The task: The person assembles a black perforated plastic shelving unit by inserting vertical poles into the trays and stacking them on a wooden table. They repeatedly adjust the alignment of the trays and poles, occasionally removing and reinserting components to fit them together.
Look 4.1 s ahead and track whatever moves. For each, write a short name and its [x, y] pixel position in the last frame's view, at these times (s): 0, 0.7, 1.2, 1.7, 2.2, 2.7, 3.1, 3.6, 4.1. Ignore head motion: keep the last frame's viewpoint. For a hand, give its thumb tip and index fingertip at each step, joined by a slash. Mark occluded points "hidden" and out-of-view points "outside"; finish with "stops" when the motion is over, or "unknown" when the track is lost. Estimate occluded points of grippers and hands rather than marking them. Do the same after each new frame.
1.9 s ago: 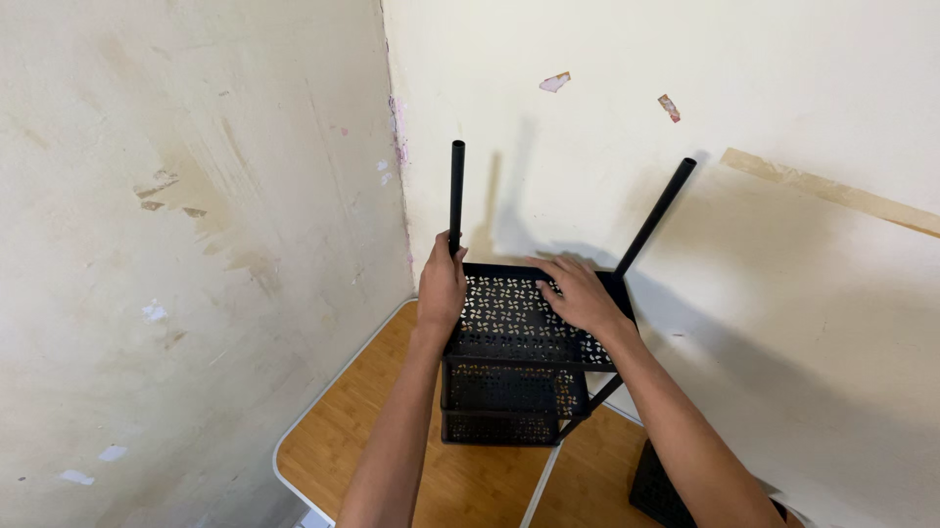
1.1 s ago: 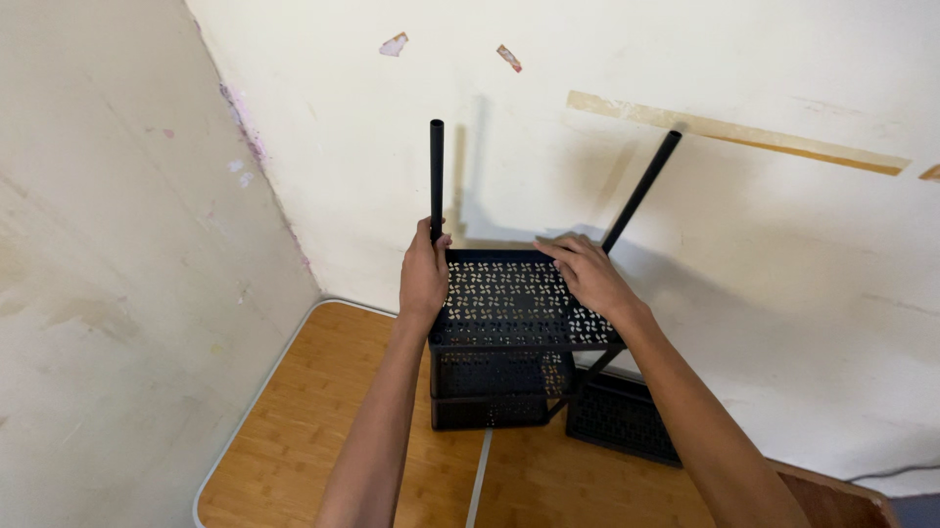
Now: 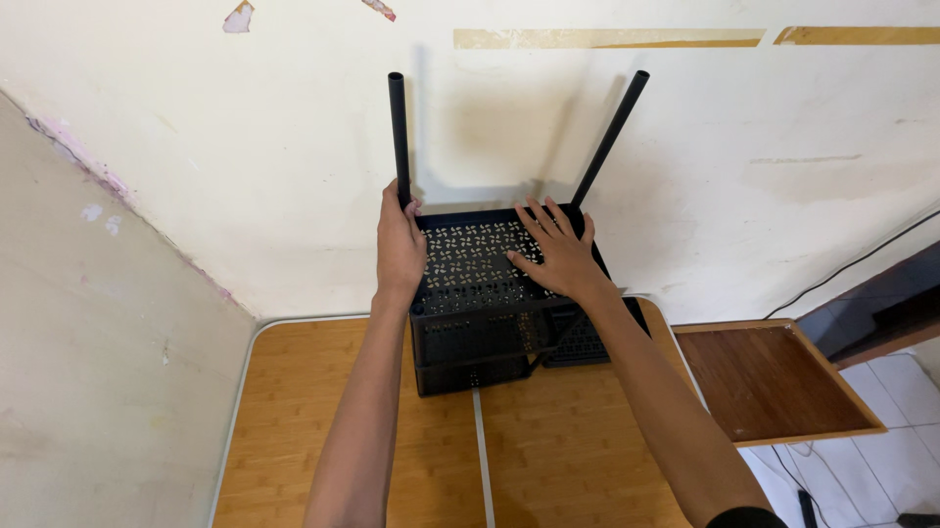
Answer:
black perforated shelving unit: [491, 290] [516, 309] [538, 311] [536, 324] [513, 336] [517, 337] [514, 342] [515, 335] [511, 331]
black plastic pole: [401, 144] [410, 180] [434, 186] [409, 212] [345, 251] [357, 247] [355, 255] [360, 250] [360, 247]
left hand: [406, 205]/[402, 181] [426, 237]/[414, 218] [455, 246]/[440, 226] [438, 276]/[421, 251] [390, 315]/[369, 291] [395, 308]/[378, 296] [395, 302]/[372, 285] [397, 300]/[385, 289] [401, 298]/[388, 281]
right hand: [508, 258]/[518, 208] [530, 270]/[522, 218] [547, 271]/[535, 219] [540, 282]/[515, 235] [511, 304]/[480, 256] [513, 305]/[487, 249] [526, 220]/[536, 191] [528, 202]/[517, 194] [526, 216]/[510, 197]

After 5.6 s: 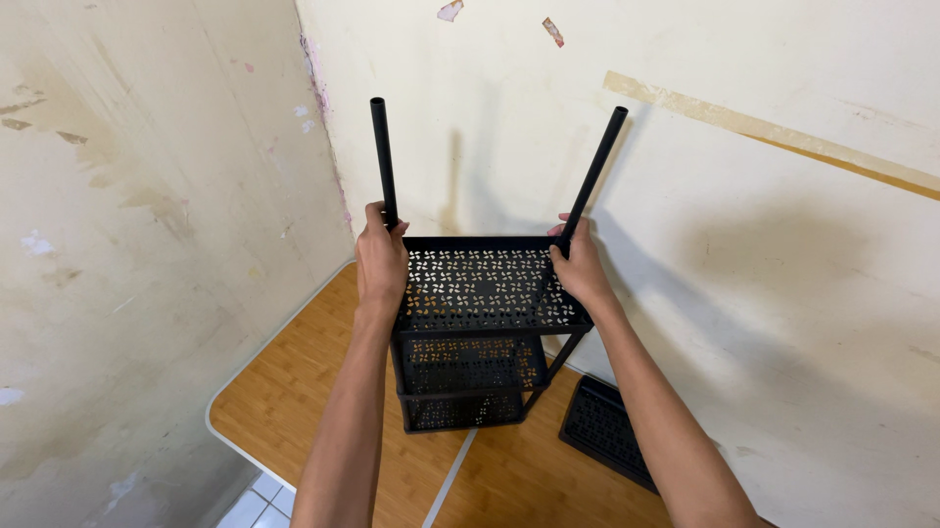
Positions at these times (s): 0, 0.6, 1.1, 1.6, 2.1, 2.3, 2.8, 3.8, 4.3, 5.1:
black perforated shelving unit: [480, 318] [480, 315] [471, 316] [469, 313] [468, 315] [466, 313] [455, 307] [452, 300] stops
black plastic pole: [386, 167] [390, 164] [384, 163] [386, 164] [388, 157] [383, 157] [375, 151] stops
left hand: [396, 224]/[384, 209] [398, 219]/[386, 206] [390, 223]/[386, 202] [396, 218]/[388, 195] [396, 215]/[394, 202] [392, 221]/[393, 210] [380, 215]/[380, 197] [384, 206]/[382, 186] [384, 202]/[380, 193] [376, 204]/[377, 187]
right hand: [555, 247]/[562, 217] [558, 243]/[564, 219] [503, 265]/[516, 223] [480, 289]/[506, 229] [480, 286]/[508, 230] [480, 285]/[506, 231] [471, 274]/[489, 244] [469, 269]/[502, 215] [461, 272]/[484, 213] [460, 272]/[485, 213]

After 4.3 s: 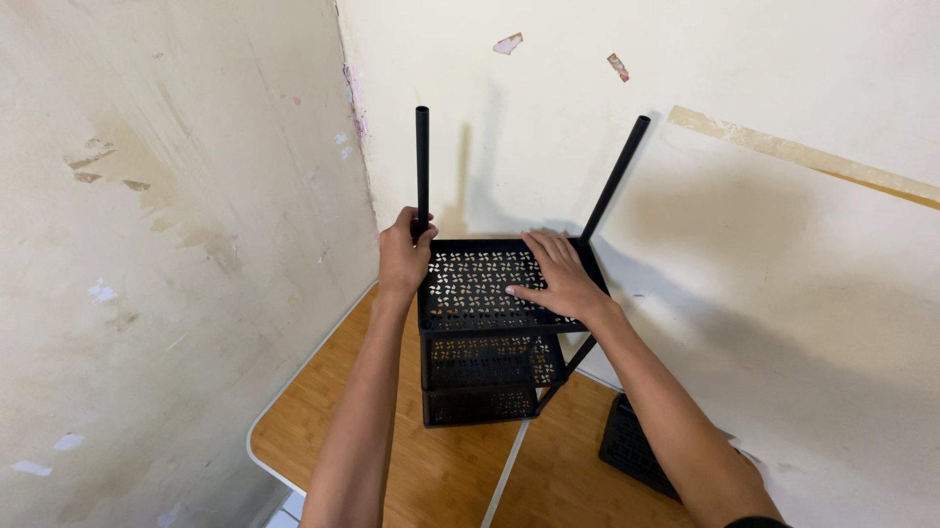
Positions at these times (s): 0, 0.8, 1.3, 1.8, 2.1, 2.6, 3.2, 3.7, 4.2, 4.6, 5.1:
black perforated shelving unit: [498, 318] [497, 316] [494, 315] [498, 319] [499, 323] [499, 324] [499, 359] [501, 356] [498, 337] [490, 327] [491, 328]
black plastic pole: [423, 173] [422, 174] [423, 171] [426, 167] [427, 170] [420, 173] [405, 202] [401, 196] [405, 181] stops
left hand: [430, 228]/[425, 218] [423, 230]/[423, 213] [430, 226]/[434, 207] [430, 226]/[434, 205] [433, 229]/[426, 220] [426, 234]/[425, 220] [408, 154]/[410, 150] [392, 121]/[411, 158] [412, 194]/[414, 172] [413, 230]/[414, 214] [414, 232]/[413, 217]
right hand: [508, 293]/[526, 232] [507, 293]/[527, 233] [504, 291]/[528, 234] [505, 293]/[530, 235] [504, 295]/[531, 237] [508, 296]/[530, 238] [638, 144]/[643, 123] [652, 125]/[632, 142] [596, 193]/[589, 199] [565, 245]/[568, 232] [565, 251]/[569, 239]

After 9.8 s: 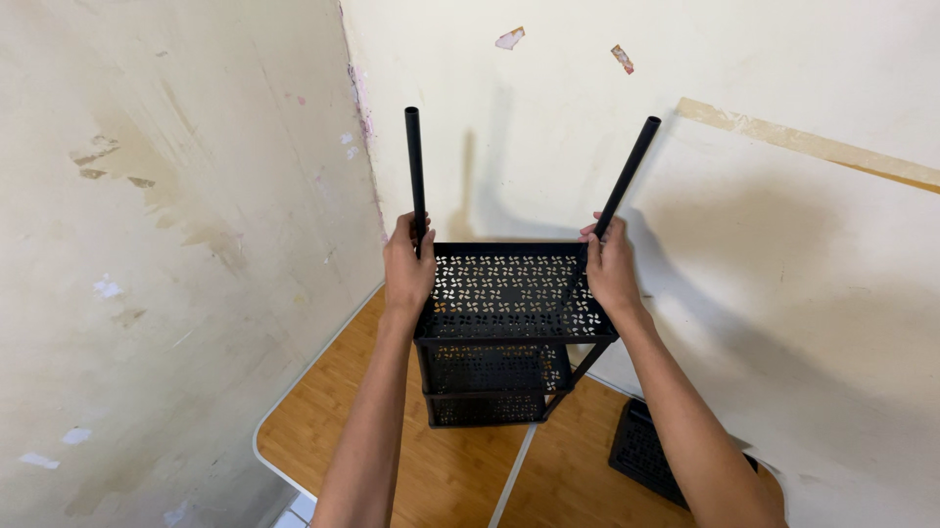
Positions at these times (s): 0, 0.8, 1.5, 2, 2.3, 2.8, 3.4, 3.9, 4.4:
left hand: [428, 228]/[422, 218] [421, 229]/[412, 220] [421, 233]/[412, 222] [422, 233]/[411, 222] [422, 230]/[412, 202] [423, 229]/[416, 208] [424, 231]/[420, 216] [423, 233]/[415, 221] [426, 239]/[416, 228]
right hand: [593, 232]/[598, 216] [592, 232]/[597, 216] [592, 232]/[598, 216] [584, 249]/[601, 216] [562, 253]/[573, 224] [532, 276]/[541, 233] stops

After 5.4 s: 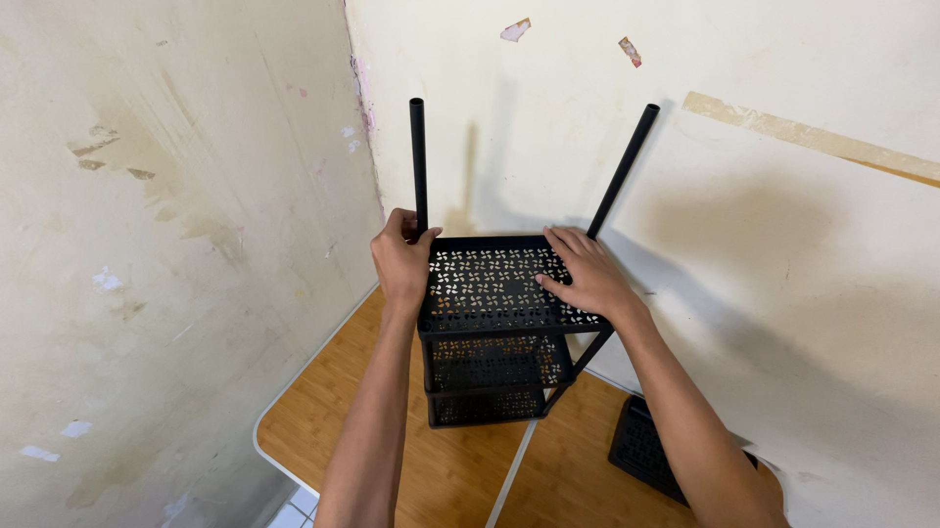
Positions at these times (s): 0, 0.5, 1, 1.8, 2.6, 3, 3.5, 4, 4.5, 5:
black plastic pole: [420, 167] [418, 167] [417, 171] [414, 169] [672, 235] [814, 327] outside outside [839, 431] [774, 437]
left hand: [433, 232]/[418, 225] [429, 236]/[414, 228] [428, 228]/[427, 219] [437, 221]/[414, 224] [596, 250]/[606, 229] [736, 333]/[747, 310] [928, 416]/[938, 390] [874, 422]/[878, 405] [778, 426]/[772, 394] [732, 445]/[722, 418]
right hand: [535, 279]/[547, 229] [533, 285]/[547, 230] [532, 286]/[548, 230] [541, 286]/[546, 232] [767, 269]/[739, 245] [939, 357]/outside outside outside [923, 487]/[921, 470] [829, 490]/[833, 475]

